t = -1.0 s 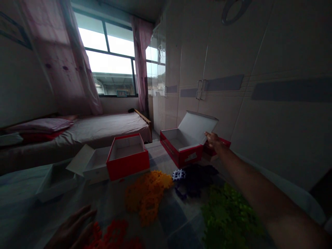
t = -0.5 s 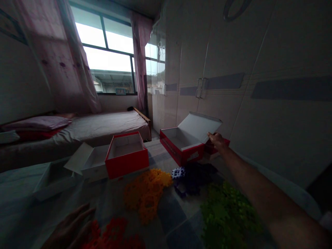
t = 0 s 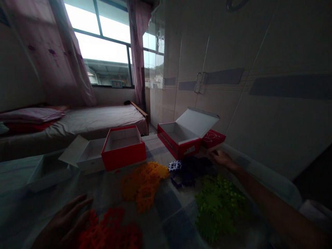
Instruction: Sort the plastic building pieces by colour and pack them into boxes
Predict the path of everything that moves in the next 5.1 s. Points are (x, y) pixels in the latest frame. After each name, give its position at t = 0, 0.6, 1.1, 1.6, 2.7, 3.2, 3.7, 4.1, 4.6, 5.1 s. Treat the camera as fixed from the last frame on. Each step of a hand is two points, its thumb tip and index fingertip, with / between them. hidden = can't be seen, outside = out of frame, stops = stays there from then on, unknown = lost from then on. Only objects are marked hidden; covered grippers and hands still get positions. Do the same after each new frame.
bunch of purple building pieces: (200, 167) (197, 164) (194, 160) (200, 132) (176, 141) (176, 141) (176, 141) (176, 141) hidden hidden
bunch of purple building pieces: hidden hidden hidden (191, 167) hidden (190, 164) (197, 152) (184, 128) (175, 138) (175, 138)
bunch of purple building pieces: hidden hidden hidden hidden hidden hidden (195, 168) (195, 168) (196, 164) (197, 160)
left hand: (80, 215)/(91, 208) (80, 222)/(92, 212) unknown

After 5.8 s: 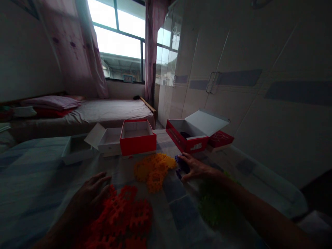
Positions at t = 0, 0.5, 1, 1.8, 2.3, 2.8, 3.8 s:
red box with hinged lid: (190, 136) (190, 136) (190, 136) (189, 135) (186, 136) (183, 136) (183, 135)
bunch of purple building pieces: (182, 165) (184, 166) (187, 158) (183, 134) (183, 134) hidden hidden
right hand: (183, 183)/(178, 157) (186, 181)/(181, 158) (189, 164)/(183, 155) (206, 125)/(211, 123) unknown

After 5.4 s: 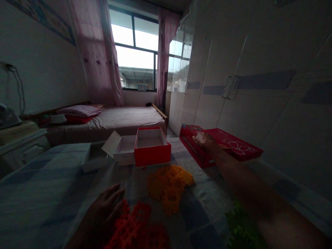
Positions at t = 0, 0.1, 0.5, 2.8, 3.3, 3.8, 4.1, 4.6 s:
red shoebox base: (152, 146) (152, 146) (152, 146) hidden hidden (307, 195) (298, 193) (313, 199)
bunch of green building pieces: hidden hidden hidden (273, 223) (273, 223) (273, 223) (273, 223) (263, 214)
left hand: (119, 202)/(125, 194) (119, 202)/(125, 193) (121, 201)/(125, 192) (116, 201)/(123, 198) (114, 199)/(122, 196) stops

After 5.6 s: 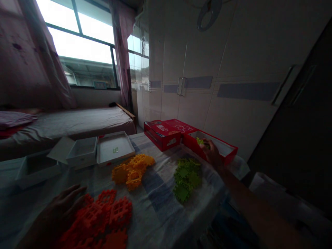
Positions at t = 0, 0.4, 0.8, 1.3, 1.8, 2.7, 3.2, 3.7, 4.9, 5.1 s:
bunch of green building pieces: (192, 168) (192, 168) (192, 168) (187, 167) (184, 161) (220, 149) stops
bunch of green building pieces: (183, 191) (183, 191) (183, 191) (183, 191) (183, 191) (183, 191) (180, 184) (186, 177) hidden hidden
right hand: (201, 143)/(202, 140) (205, 145)/(209, 141) (213, 151)/(212, 147) (183, 170)/(184, 157) (182, 159)/(182, 157) (199, 143)/(202, 137) (175, 193)/(174, 173) (181, 183)/(180, 172) (180, 158)/(181, 154) (173, 164)/(179, 161)

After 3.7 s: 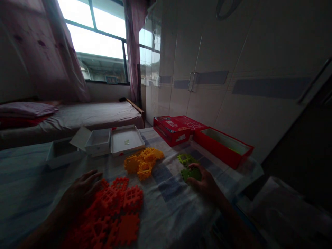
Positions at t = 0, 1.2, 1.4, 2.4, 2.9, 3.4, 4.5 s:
bunch of green building pieces: (185, 164) (185, 164) (186, 163) (184, 171) (191, 171) hidden hidden
left hand: (96, 187)/(101, 182) (95, 186)/(101, 183) (96, 184)/(101, 179) (98, 184)/(102, 180) (97, 185)/(103, 182) (97, 186)/(104, 184) (102, 180)/(105, 174)
right hand: (189, 179)/(189, 167) (189, 154)/(190, 151) (182, 159)/(187, 158) (186, 174)/(185, 167) (188, 172)/(189, 168) unknown

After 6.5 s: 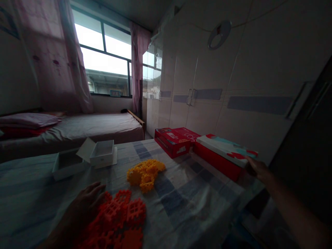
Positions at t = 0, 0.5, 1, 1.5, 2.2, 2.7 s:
white and red shoebox lid: (226, 148) (214, 149) (200, 149) stops
small white box: (102, 153) (102, 153) (102, 153) (102, 153) (135, 142) (184, 174)
left hand: (98, 197)/(105, 194) (98, 197)/(105, 194) (104, 193)/(107, 186) (106, 193)/(108, 187) (105, 193)/(108, 186) (103, 193)/(106, 188)

